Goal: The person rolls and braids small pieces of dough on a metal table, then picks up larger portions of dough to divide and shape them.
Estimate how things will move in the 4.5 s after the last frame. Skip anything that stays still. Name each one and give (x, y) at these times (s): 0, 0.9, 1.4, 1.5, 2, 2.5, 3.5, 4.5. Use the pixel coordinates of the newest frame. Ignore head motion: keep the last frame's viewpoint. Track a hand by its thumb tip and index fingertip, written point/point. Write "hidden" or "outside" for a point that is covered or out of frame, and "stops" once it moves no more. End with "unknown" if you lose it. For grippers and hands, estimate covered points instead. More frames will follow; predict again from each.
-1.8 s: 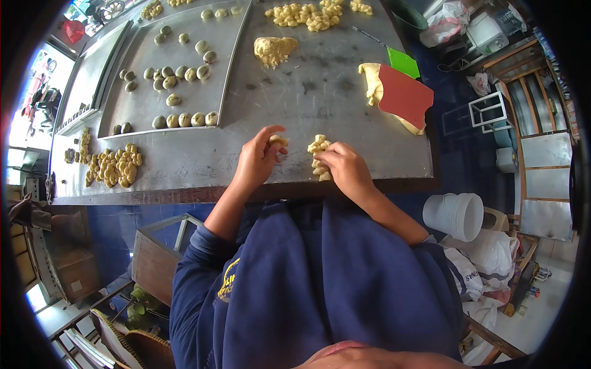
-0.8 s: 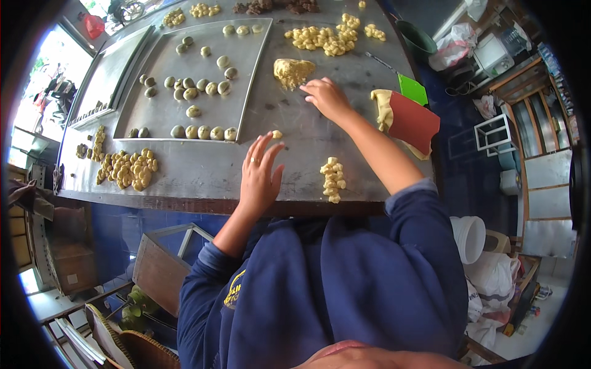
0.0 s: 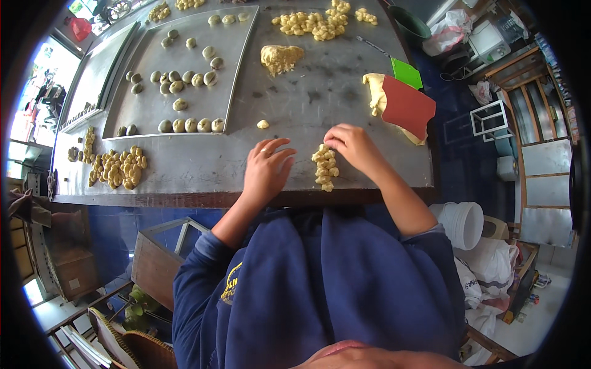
small dough ball: hidden (296, 156) (278, 163) (279, 162) (283, 159) (288, 150) (300, 131) (300, 131)
small dough ball: hidden hidden (326, 148) (326, 149) (336, 145) (336, 137) (336, 120) (336, 120)
small dough ball: hidden hidden hidden hidden hidden hidden (340, 147) (346, 134)
left hand: (289, 161)/(291, 153) (297, 159)/(298, 152) (281, 167)/(281, 158) (282, 165)/(280, 155) (281, 157)/(290, 155) (292, 150)/(302, 137) (311, 158)/(312, 150) (302, 153)/(305, 142)
right hand: (328, 142)/(327, 138) (333, 168)/(337, 165) (323, 152)/(329, 147) (323, 151)/(324, 145) (336, 141)/(332, 137) (356, 137)/(349, 132) (338, 153)/(334, 144) (347, 151)/(344, 140)

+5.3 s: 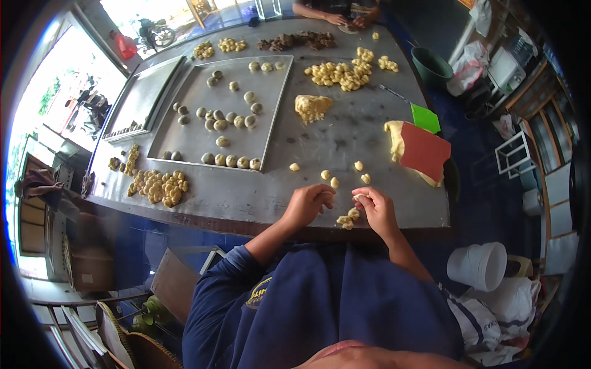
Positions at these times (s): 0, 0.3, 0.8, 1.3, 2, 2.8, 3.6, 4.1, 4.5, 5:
bunch of small dough pieces: (348, 219) (348, 219) (348, 219) (350, 221) (344, 179) (344, 179) (344, 179) (344, 179) (344, 179) (314, 164)
left hand: (331, 196)/(333, 195) (328, 193)/(332, 186) (326, 193)/(327, 183) (345, 226)/(344, 219) (330, 198)/(332, 196) (340, 218)/(345, 207) (326, 203)/(327, 198) (321, 195)/(322, 193) (267, 201)/(264, 181) (253, 206)/(234, 189)
right hand: (360, 196)/(355, 193) (362, 194)/(358, 181) (363, 195)/(362, 185) (356, 217)/(356, 212) (359, 198)/(356, 194) (367, 198)/(364, 183) (363, 203)/(361, 190) (365, 201)/(363, 187) (356, 199)/(367, 163) (301, 172)/(299, 163)

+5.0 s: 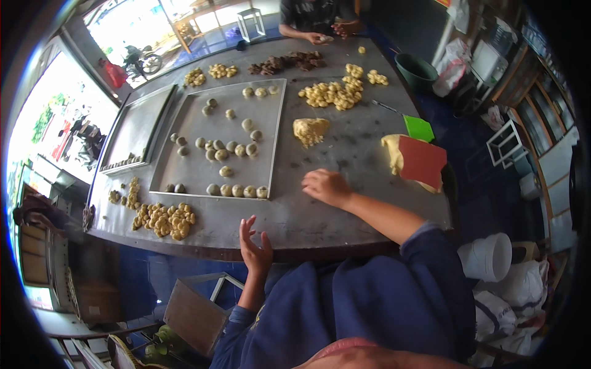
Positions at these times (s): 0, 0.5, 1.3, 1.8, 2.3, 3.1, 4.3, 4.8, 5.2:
red dough scraper: (422, 161) (422, 161) hidden hidden (416, 155) (404, 147) (413, 149) stops
long strip of dough: hidden hidden hidden hidden (391, 152) (391, 152) (391, 152) (344, 196) (343, 213)
bunch of small dough pieces: (319, 187) (356, 208) (278, 157) hidden hidden hidden hidden hidden hidden
left hand: (264, 233)/(244, 219) (269, 235)/(256, 220) (271, 235)/(262, 220) (267, 235)/(260, 220) (262, 232)/(254, 218) (267, 237)/(262, 224) (285, 227)/(286, 212) (338, 200)/(345, 182) (349, 214)/(345, 199)
right hand: (307, 196)/(303, 187) (348, 218)/(349, 204) (275, 144)/(273, 149) (345, 151)/(324, 119) (418, 169)/(416, 148) (404, 136)/(407, 133) (408, 161)/(406, 147) (361, 196)/(358, 190) (346, 224)/(344, 208)

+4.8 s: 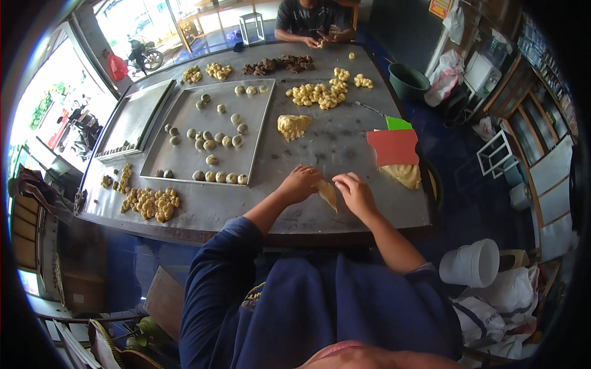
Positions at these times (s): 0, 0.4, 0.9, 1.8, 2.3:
long strip of dough: (323, 190) (320, 204) (291, 213) (325, 195) (325, 205)
left hand: (316, 192)/(324, 175) (324, 203)/(322, 190) (295, 215)/(299, 207) (342, 199)/(331, 174) (305, 216)/(312, 206)
right hand: (338, 187)/(335, 181) (321, 213)/(319, 198) (381, 204)/(381, 195) (364, 218)/(364, 200) (340, 207)/(335, 201)

